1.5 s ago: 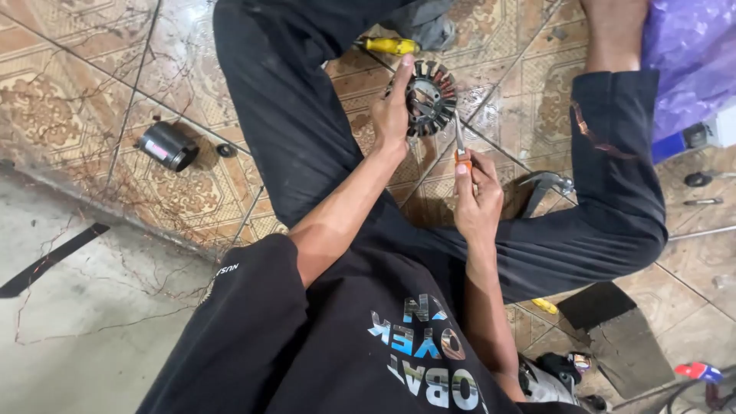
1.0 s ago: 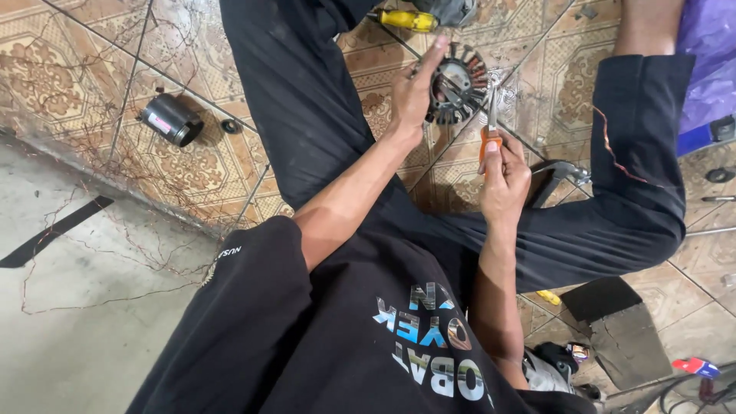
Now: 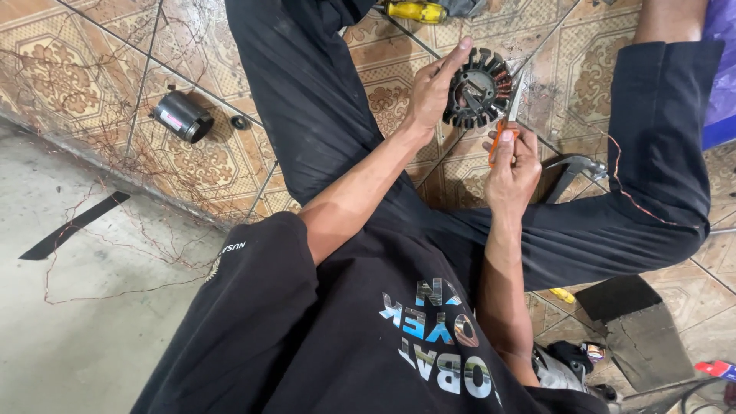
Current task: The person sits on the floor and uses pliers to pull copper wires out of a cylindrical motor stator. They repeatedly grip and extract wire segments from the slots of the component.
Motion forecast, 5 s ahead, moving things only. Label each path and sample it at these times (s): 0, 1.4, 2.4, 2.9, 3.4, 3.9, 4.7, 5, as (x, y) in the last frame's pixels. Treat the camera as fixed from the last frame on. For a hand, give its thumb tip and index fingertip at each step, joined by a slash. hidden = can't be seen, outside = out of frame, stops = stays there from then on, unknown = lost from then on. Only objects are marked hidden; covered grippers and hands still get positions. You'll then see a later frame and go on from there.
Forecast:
round slotted motor stator: (477, 89) (478, 109) (477, 104) (483, 104) (473, 102) (475, 115) (469, 119) (465, 118)
orange-handled long-nose pliers: (506, 124) (514, 146) (506, 138) (508, 140) (510, 142) (500, 154) (514, 170) (509, 180)
thin copper wire strand: (621, 190) (593, 217) (583, 169) hidden hidden hidden (716, 169) (719, 153)
left hand: (463, 52)/(471, 42) (482, 60)/(483, 50) (475, 55)/(476, 76) (494, 33)/(487, 67) (470, 50)/(462, 84) (477, 55)/(477, 87) (469, 62)/(464, 85) (463, 55)/(478, 84)
right hand: (508, 133)/(488, 147) (536, 155)/(500, 160) (517, 150)/(495, 175) (513, 151)/(492, 176) (515, 151)/(499, 187) (521, 160)/(506, 200) (507, 189)/(503, 190) (516, 194)/(498, 212)

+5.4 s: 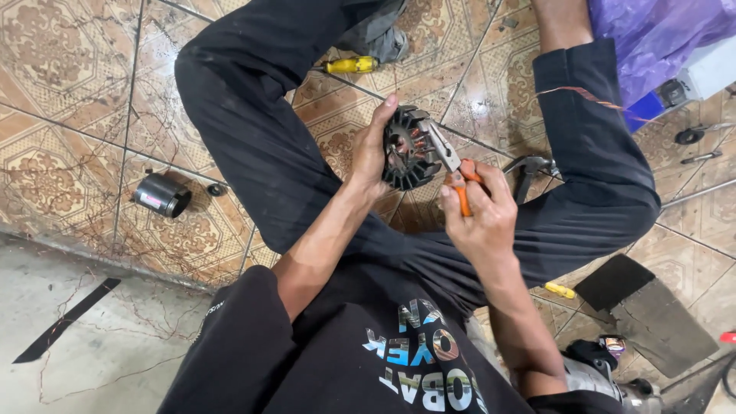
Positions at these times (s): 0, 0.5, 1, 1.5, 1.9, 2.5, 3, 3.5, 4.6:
round slotted motor stator: (409, 148) (411, 171) (424, 188) (432, 168) (438, 177) (428, 168) (435, 168) (429, 177) (414, 154)
orange-handled long-nose pliers: (455, 170) (452, 200) (462, 217) (466, 201) (461, 186) (462, 190) (486, 201) (478, 202) (444, 201)
thin copper wire strand: (584, 94) (583, 127) (582, 159) (581, 192) (589, 170) hidden hidden hidden hidden
left hand: (396, 97)/(405, 124) (407, 108)/(419, 141) (429, 131)/(448, 167) (451, 230)/(453, 119) (438, 181)/(464, 144) (434, 191)/(453, 132) (441, 213)/(470, 132) (443, 231)/(450, 118) (438, 185)/(425, 106)
right hand: (448, 184)/(458, 188) (472, 205)/(468, 246) (487, 224)/(474, 260) (480, 214)/(457, 228) (461, 200)/(454, 198) (475, 200)/(445, 214) (509, 210)/(490, 236) (487, 214)/(470, 230) (462, 210)/(446, 254)

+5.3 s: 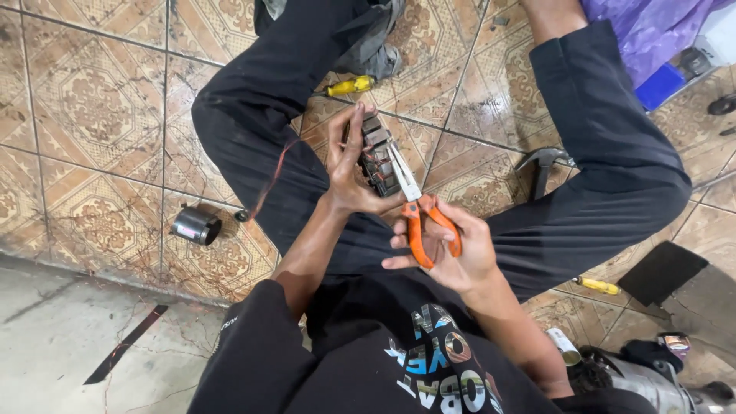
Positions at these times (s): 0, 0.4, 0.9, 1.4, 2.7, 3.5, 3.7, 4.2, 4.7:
round slotted motor stator: (377, 154) (388, 154) (395, 151) (393, 154) (409, 144) (418, 172) (415, 167) (427, 161) (413, 178)
orange-handled long-nose pliers: (415, 201) (415, 199) (395, 203) (446, 193) (451, 173) (462, 191) (473, 193) (458, 180) (472, 195)
thin copper wire strand: (278, 167) (268, 75) (271, 109) (290, 84) (569, 166) (590, 116) (596, 128) (613, 158) hidden
left hand: (416, 196)/(360, 111) (419, 188)/(384, 108) (419, 174)/(381, 98) (414, 200)/(404, 113) (438, 171)/(399, 87) (424, 202)/(447, 135) (437, 206)/(428, 115) (456, 187)/(426, 114) (413, 214)/(442, 142)
right hand: (438, 204)/(430, 219) (435, 204)/(437, 249) (401, 218)/(391, 240) (472, 195)/(458, 224) (466, 178)/(447, 203) (489, 194)/(485, 234) (489, 201)/(464, 217) (465, 198)/(450, 217) (497, 195)/(484, 221)

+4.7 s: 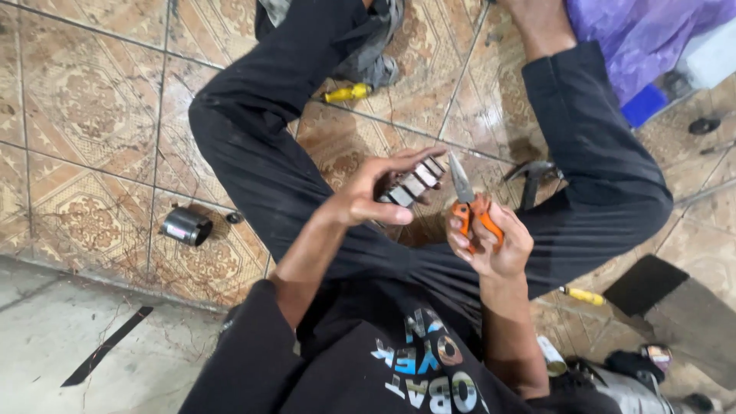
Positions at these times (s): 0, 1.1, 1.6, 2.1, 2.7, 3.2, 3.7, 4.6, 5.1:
round slotted motor stator: (412, 184) (409, 169) (407, 171) (395, 160) (392, 163) (389, 162) (386, 170) (388, 160) (381, 165)
orange-handled long-nose pliers: (468, 202) (478, 231) (438, 213) (421, 201) (419, 206) (411, 207) (412, 209) (399, 209) (395, 212)
thin copper wire strand: hidden hidden hidden (303, 69) (302, 69) (302, 70) (265, 106) (311, 63) (308, 62)
left hand: (411, 219)/(441, 151) (434, 205)/(408, 128) (435, 211)/(408, 136) (425, 196)/(382, 118) (419, 197)/(383, 131) (419, 187)/(378, 118) (414, 207)/(378, 133) (418, 197)/(387, 120) (416, 203)/(370, 124)
right hand: (492, 204)/(479, 229) (509, 236)/(496, 252) (461, 218)/(455, 243) (424, 216)/(416, 213) (444, 212)/(448, 254) (409, 223)/(403, 229) (432, 210)/(447, 251) (395, 227)/(395, 230) (417, 213)/(433, 259)

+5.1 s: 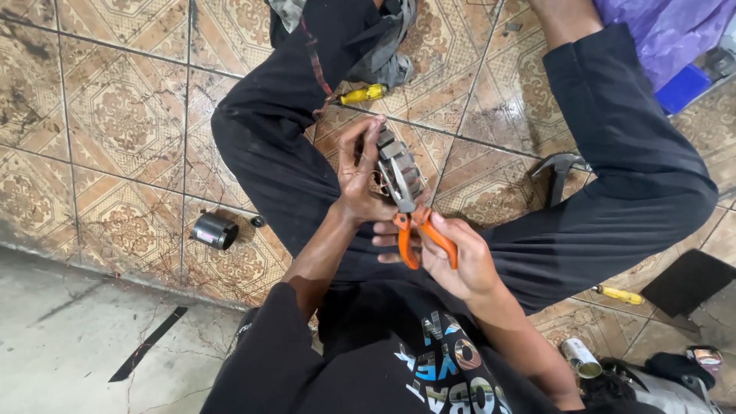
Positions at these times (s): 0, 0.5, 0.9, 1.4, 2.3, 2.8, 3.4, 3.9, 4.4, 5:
round slotted motor stator: (393, 164) (405, 162) (409, 156) (418, 154) (444, 163) (411, 157) (403, 146) (403, 147) (397, 152) (374, 157)
orange-handled long-nose pliers: (408, 212) (418, 214) (421, 213) (436, 208) (461, 207) (469, 200) (474, 179) (458, 164) (440, 177) (405, 208)
thin copper wire strand: (316, 66) (325, 64) (316, 53) (346, 28) (349, 41) hidden hidden hidden (307, 77) (281, 87)
left hand: (430, 201)/(380, 123) (442, 206)/(403, 122) (445, 195)/(406, 113) (453, 190)/(419, 106) (427, 145)/(441, 116) (423, 139)/(401, 134) (404, 124)/(389, 129) (415, 128)/(394, 132) (404, 131)/(388, 134) (355, 137)/(339, 107)
right hand: (430, 212)/(448, 259) (419, 230)/(412, 250) (420, 232)/(413, 233) (436, 231)/(426, 231) (485, 219)/(467, 231) (492, 203)/(495, 246) (473, 191)/(473, 212) (443, 176)/(452, 175) (429, 193)/(435, 192) (425, 208)/(422, 250)

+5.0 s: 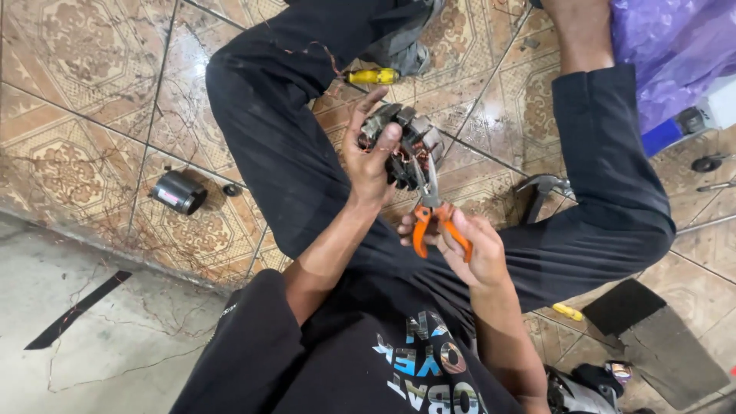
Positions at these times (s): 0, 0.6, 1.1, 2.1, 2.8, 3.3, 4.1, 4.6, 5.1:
round slotted motor stator: (401, 146) (412, 146) (426, 149) (432, 156) (426, 151) (421, 150) (421, 145) (422, 148) (437, 157)
orange-handled long-nose pliers: (431, 206) (441, 204) (455, 209) (452, 202) (446, 210) (457, 202) (470, 199) (469, 188) (469, 207)
thin copper wire strand: (324, 48) (370, 42) hidden hidden (363, 36) (387, 22) (360, 41) (352, 29) (379, 263)
left hand: (389, 122)/(374, 85) (413, 131)/(388, 87) (425, 134)/(397, 76) (439, 148)/(417, 98) (429, 130)/(406, 80) (430, 135)/(416, 113) (429, 120)/(411, 117) (432, 127)/(410, 117) (448, 129)/(440, 139)
right hand: (452, 210)/(443, 252) (439, 219)/(440, 253) (465, 224)/(462, 273) (466, 213)/(438, 236) (462, 226)/(448, 260) (476, 214)/(463, 219) (471, 214)/(461, 240) (469, 201)/(455, 203) (486, 218)/(478, 244)

